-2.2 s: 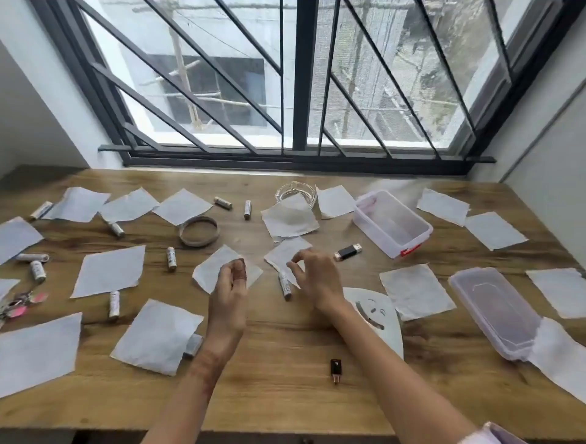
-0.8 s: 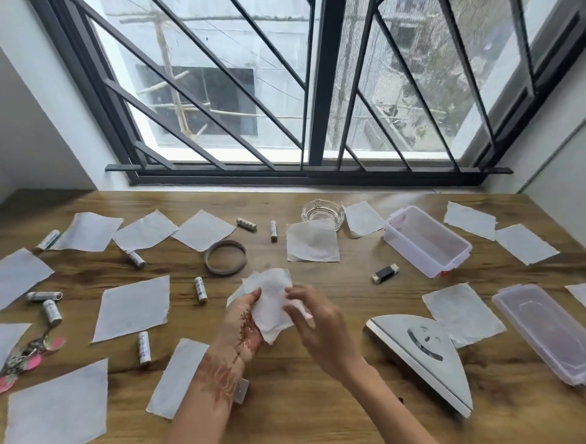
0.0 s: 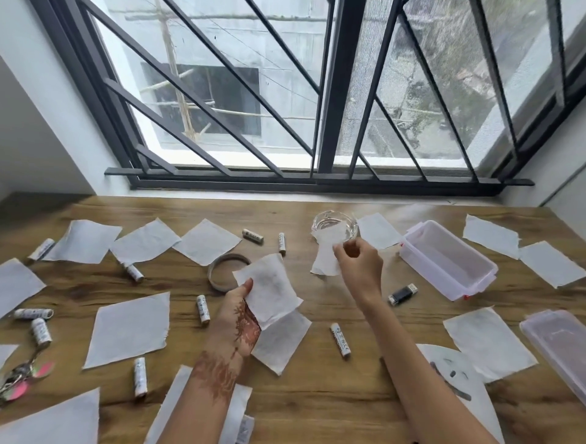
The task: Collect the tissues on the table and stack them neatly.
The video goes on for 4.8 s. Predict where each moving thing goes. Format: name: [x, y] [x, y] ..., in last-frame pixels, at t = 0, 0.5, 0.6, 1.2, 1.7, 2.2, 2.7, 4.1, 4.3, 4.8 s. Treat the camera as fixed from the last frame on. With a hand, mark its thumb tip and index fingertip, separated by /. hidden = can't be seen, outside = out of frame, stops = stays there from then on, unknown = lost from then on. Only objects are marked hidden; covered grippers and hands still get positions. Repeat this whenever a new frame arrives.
white tissue: [328, 250] [282, 265] [281, 270] [272, 279] [269, 282] hidden hidden hidden hidden hidden
white tissue: [378, 232] [378, 232] [378, 232] [378, 232] [361, 224] [272, 292] [222, 333] hidden hidden hidden
white tissue: [281, 340] [281, 340] [281, 340] [281, 340] [281, 340] [277, 337] [274, 334] [221, 387] [226, 377] [327, 344]
left hand: [256, 276]/[278, 281] [251, 263]/[277, 262] [249, 260]/[282, 267] [263, 268]/[281, 273] [260, 270]/[276, 270] [242, 278]/[274, 284] [212, 328]/[223, 329] [223, 343]/[255, 346] [225, 334]/[263, 332] [315, 329]/[327, 324]
right hand: [335, 244]/[337, 249] [264, 287]/[269, 293] [261, 293]/[266, 302] [356, 242]/[368, 235] [351, 231]/[351, 231] [263, 334]/[254, 323] [291, 315]/[293, 310] [219, 330]/[229, 317] [241, 335]/[236, 335] [423, 325]/[420, 318]

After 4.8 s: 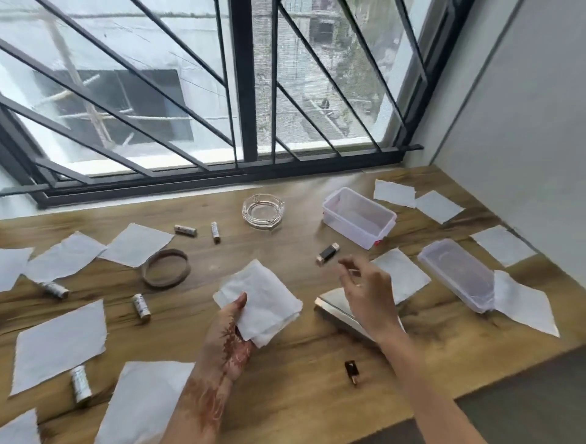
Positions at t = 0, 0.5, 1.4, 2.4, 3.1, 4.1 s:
white tissue: [261, 300] [325, 281] hidden hidden hidden hidden
white tissue: [401, 274] [401, 274] [397, 278] [419, 288] [423, 273] hidden
white tissue: [525, 304] [525, 304] [525, 304] [540, 306] [490, 257] [458, 242]
left hand: [249, 292]/[263, 287] [315, 273]/[325, 268] [387, 260]/[413, 273] [430, 274]/[433, 273] [456, 251]/[465, 259] [436, 237]/[454, 228]
right hand: [338, 267]/[335, 262] [395, 299]/[390, 291] [403, 300]/[389, 295] [511, 312]/[510, 302] [475, 278]/[460, 259] [499, 266]/[497, 259]

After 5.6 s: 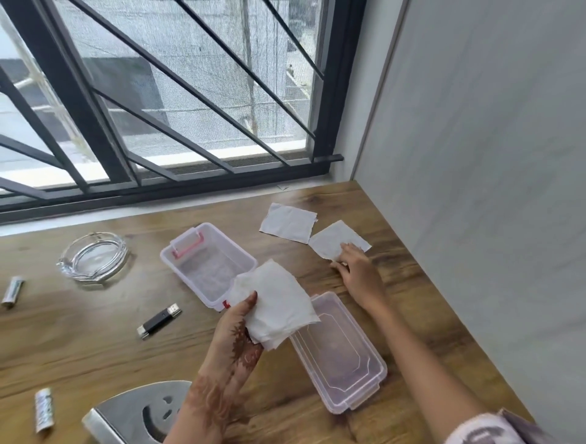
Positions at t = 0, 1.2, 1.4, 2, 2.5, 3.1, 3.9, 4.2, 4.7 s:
white tissue: [338, 240] [264, 291] [260, 289] [249, 289] [249, 295] hidden hidden hidden hidden
white tissue: [288, 222] [288, 222] [288, 222] [295, 225] [274, 231] [197, 331] outside outside outside
left hand: [262, 291]/[272, 283] [256, 285]/[265, 273] [247, 280]/[258, 271] [233, 279]/[245, 266] [237, 283]/[245, 275] [185, 344]/[202, 349] outside outside outside
right hand: [333, 265]/[335, 262] [281, 261]/[281, 260] [287, 234]/[289, 236] [284, 238]/[283, 243] [274, 255]/[270, 248] [207, 369]/[189, 361] outside outside outside

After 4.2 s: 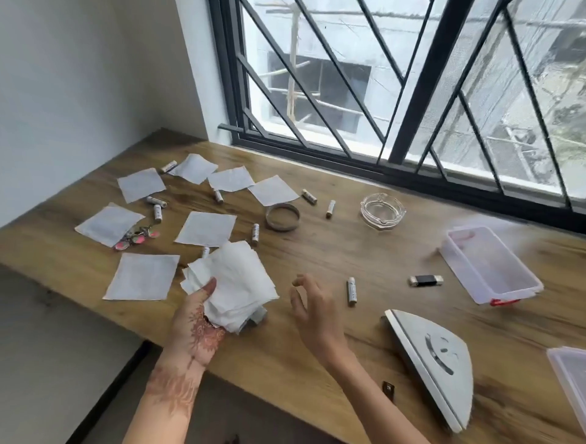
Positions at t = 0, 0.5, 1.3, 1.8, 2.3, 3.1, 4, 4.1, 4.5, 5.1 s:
white tissue: [234, 282] [178, 284] hidden hidden hidden hidden hidden hidden hidden hidden
white tissue: [233, 295] [251, 298] [202, 289] [188, 288] [175, 272] [178, 246] hidden hidden hidden hidden
white tissue: [206, 229] [206, 229] [206, 229] [206, 229] [206, 229] [184, 191] [156, 215] [156, 216] [161, 209] [172, 213]
white tissue: [273, 191] [273, 191] [273, 191] [273, 191] [273, 191] [273, 191] [273, 191] [273, 191] [273, 191] [257, 178]
left hand: [219, 273]/[230, 264] [172, 275]/[190, 282] [168, 272]/[188, 275] [144, 275]/[166, 279] [127, 256]/[139, 256] [135, 220]/[148, 214] [141, 200]/[143, 203] [142, 200]/[144, 203] [148, 193]/[150, 193] [158, 197]/[166, 198]
right hand: [292, 287]/[291, 287] [253, 286]/[257, 302] [163, 262]/[169, 271] [167, 263]/[161, 261] [217, 234]/[222, 246] [177, 202]/[175, 198] [253, 194]/[262, 203] [273, 196]/[286, 206] [279, 189]/[297, 193] [270, 174]/[275, 175]

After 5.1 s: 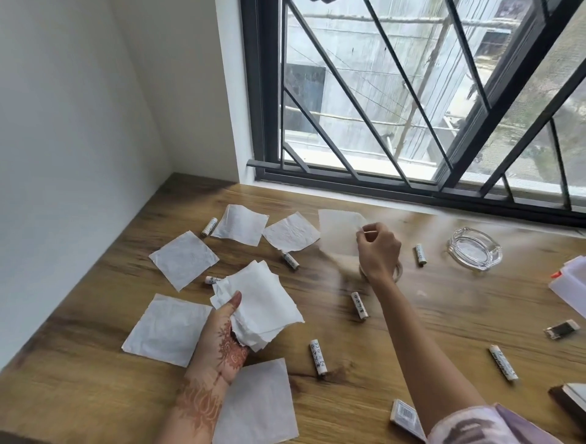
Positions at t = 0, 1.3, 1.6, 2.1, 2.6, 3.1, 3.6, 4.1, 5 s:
white tissue: [341, 233] [253, 307] [248, 305] [245, 302] hidden hidden hidden hidden hidden
white tissue: [291, 233] [291, 233] [291, 233] [307, 226] [241, 293] [227, 304] [213, 301] [212, 303] hidden
white tissue: [240, 224] [240, 224] [240, 224] [240, 224] [240, 224] [240, 224] [243, 223] [251, 217] [183, 328]
left hand: [248, 289]/[257, 287] [239, 300]/[252, 299] [237, 296]/[245, 295] [231, 293]/[243, 295] [213, 282]/[259, 295] [212, 294]/[220, 296] [197, 294]/[209, 301] [197, 295]/[209, 297] [164, 336]/[193, 348]
right hand: [362, 229]/[365, 228] [268, 262]/[273, 266] [311, 229]/[321, 231] [313, 227]/[314, 226] [236, 326]/[238, 327] [251, 238]/[257, 237] [258, 231]/[258, 233] [267, 226]/[270, 213] [162, 382]/[155, 368]

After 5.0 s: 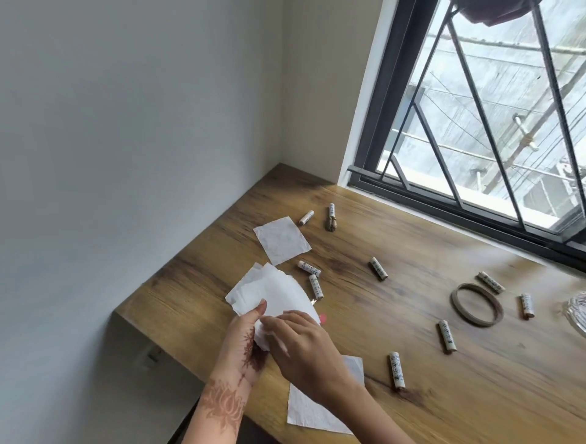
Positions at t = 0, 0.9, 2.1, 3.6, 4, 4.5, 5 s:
white tissue: [282, 298] [233, 296] hidden hidden hidden hidden hidden
white tissue: [282, 240] [282, 235] [261, 311] hidden hidden hidden hidden
white tissue: [243, 286] [243, 286] hidden [255, 315] [266, 333] [259, 373] [273, 397]
white tissue: [320, 401] [320, 401] [320, 401] [320, 401] [320, 401] [329, 388] [348, 376]
left hand: [270, 299]/[286, 318] [224, 290]/[228, 287] [249, 312]/[251, 306] [237, 312]/[261, 323] [263, 327]/[274, 319] [250, 360]/[257, 352] [263, 382]/[275, 373]
right hand: [265, 336]/[261, 323] [301, 242]/[300, 243] [309, 323]/[299, 302] [238, 308]/[245, 282] [297, 332]/[296, 319] [351, 402]/[358, 406] [370, 384]/[393, 369]

